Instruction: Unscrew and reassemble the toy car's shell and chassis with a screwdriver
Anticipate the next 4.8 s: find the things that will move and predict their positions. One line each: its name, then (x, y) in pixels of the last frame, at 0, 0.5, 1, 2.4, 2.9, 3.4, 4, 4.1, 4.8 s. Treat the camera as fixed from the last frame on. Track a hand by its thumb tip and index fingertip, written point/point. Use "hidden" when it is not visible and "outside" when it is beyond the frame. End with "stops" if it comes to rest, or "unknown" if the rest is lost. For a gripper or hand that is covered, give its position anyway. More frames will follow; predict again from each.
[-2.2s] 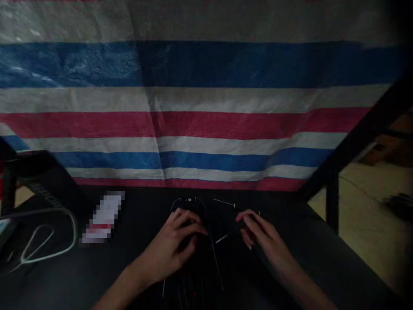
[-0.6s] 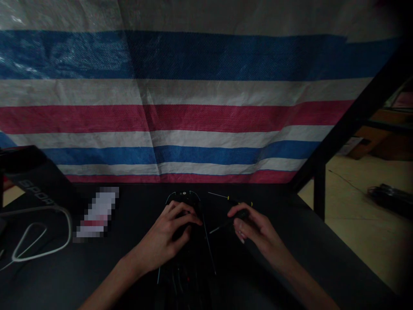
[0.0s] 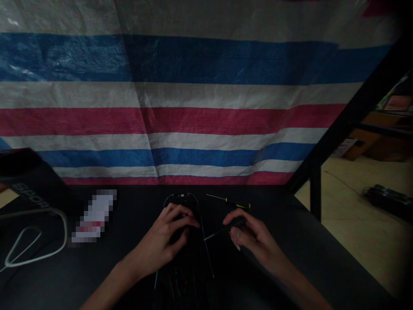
black-handled screwdriver: (228, 226) (228, 229) (228, 230) (202, 223) (206, 225) (213, 222) (213, 221) (213, 220) (214, 214)
left hand: (188, 231)/(201, 230) (188, 231)/(201, 230) (188, 231)/(201, 231) (188, 231)/(197, 232) (185, 225)/(194, 224) (74, 214)/(73, 203) (83, 214)/(83, 206) (84, 214)/(84, 206) (185, 242)/(195, 226)
right hand: (230, 229)/(225, 226) (228, 233)/(223, 231) (228, 233)/(224, 233) (204, 238)/(194, 228) (212, 241)/(203, 235) (221, 244)/(210, 233) (217, 240)/(209, 231) (216, 239)/(209, 231) (214, 226)/(207, 221)

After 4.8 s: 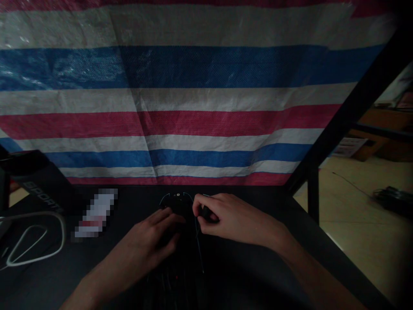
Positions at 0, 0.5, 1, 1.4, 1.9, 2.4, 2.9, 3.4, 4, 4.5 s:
black-handled screwdriver: (204, 213) (202, 211) (198, 215) (201, 218) (201, 220) (200, 220) (201, 218) (202, 220) (198, 221) (201, 214)
left hand: (176, 238)/(187, 224) (194, 249)/(202, 227) (193, 252)/(202, 228) (195, 252)/(203, 228) (195, 253)/(203, 225) (194, 253)/(201, 225) (195, 252)/(201, 224) (196, 252)/(202, 226) stops
right hand: (204, 224)/(197, 220) (194, 215)/(198, 217) (194, 221)/(194, 221) (197, 225)/(196, 225) (198, 226)/(195, 225) (203, 230)/(196, 225) (203, 226)/(197, 222) (203, 226)/(198, 222) (196, 228)/(188, 225) (201, 221)/(195, 218)

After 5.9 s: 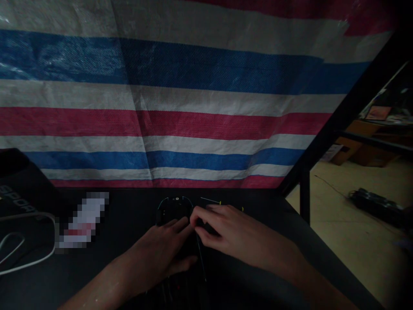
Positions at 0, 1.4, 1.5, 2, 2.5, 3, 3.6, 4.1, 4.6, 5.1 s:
black-handled screwdriver: (201, 224) (202, 226) (202, 225) (201, 224) (205, 223) (202, 224) (203, 228) (193, 232) (193, 230) (202, 229)
left hand: (196, 261)/(202, 231) (195, 261)/(202, 230) (195, 261)/(202, 232) (195, 261)/(201, 232) (196, 260)/(201, 233) (195, 260)/(200, 234) (196, 260)/(200, 235) (194, 259)/(190, 252) (194, 259)/(193, 249) (196, 260)/(200, 237)
right hand: (200, 233)/(193, 231) (202, 233)/(193, 230) (202, 232)/(192, 230) (201, 229)/(193, 228) (199, 230)/(199, 228) (199, 232)/(199, 228) (206, 235)/(199, 237) (197, 239)/(190, 243) (184, 228)/(187, 230) (204, 235)/(194, 234)

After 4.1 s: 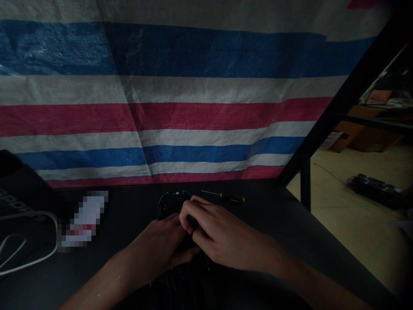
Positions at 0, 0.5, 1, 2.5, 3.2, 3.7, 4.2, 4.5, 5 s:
black-handled screwdriver: (193, 224) (193, 223) (202, 220) (205, 213) (197, 207) (198, 211) (203, 221) (198, 212) (197, 213)
left hand: (197, 251)/(192, 244) (196, 251)/(194, 241) (198, 251)/(201, 229) (194, 249)/(194, 223) stops
right hand: (197, 231)/(190, 235) (184, 221)/(187, 222) (205, 226)/(195, 226) (205, 222)/(200, 217) (183, 199)/(176, 207) (192, 219)/(188, 209) (211, 222)/(190, 232) (206, 225)/(186, 218) (197, 218)/(187, 207)

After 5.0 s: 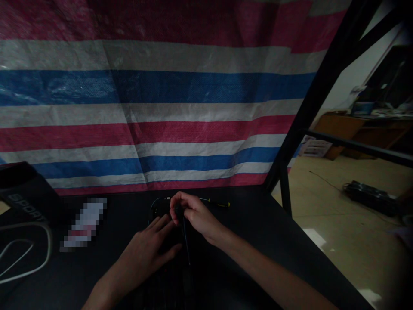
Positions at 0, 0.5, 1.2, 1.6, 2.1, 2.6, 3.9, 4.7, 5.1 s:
black-handled screwdriver: (180, 213) (180, 211) (187, 209) (210, 217) (199, 236) (199, 235) (203, 219) stops
left hand: (179, 245)/(182, 226) (178, 244)/(181, 223) (179, 245)/(183, 227) (181, 248)/(188, 239) (184, 243)/(185, 238) stops
right hand: (180, 217)/(172, 207) (178, 208)/(178, 199) (188, 182)/(181, 195) (202, 199)/(198, 207) (187, 218)/(186, 230) (189, 215)/(190, 226) (194, 218)/(195, 219) stops

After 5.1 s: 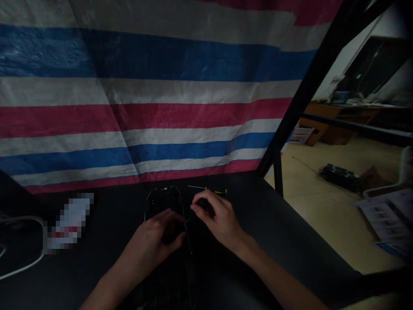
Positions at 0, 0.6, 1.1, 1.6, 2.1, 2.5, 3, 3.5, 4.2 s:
black-handled screwdriver: (201, 205) (195, 214) (188, 211) (186, 208) (188, 209) (188, 204) (188, 204) (188, 211) (203, 207)
right hand: (192, 208)/(193, 208) (194, 213)/(185, 211) (185, 215)/(178, 215) (183, 213)/(178, 209) (183, 215)/(181, 209) (184, 208)/(182, 206) (181, 208)/(181, 206) (194, 210)/(186, 220) (208, 212)/(199, 198)

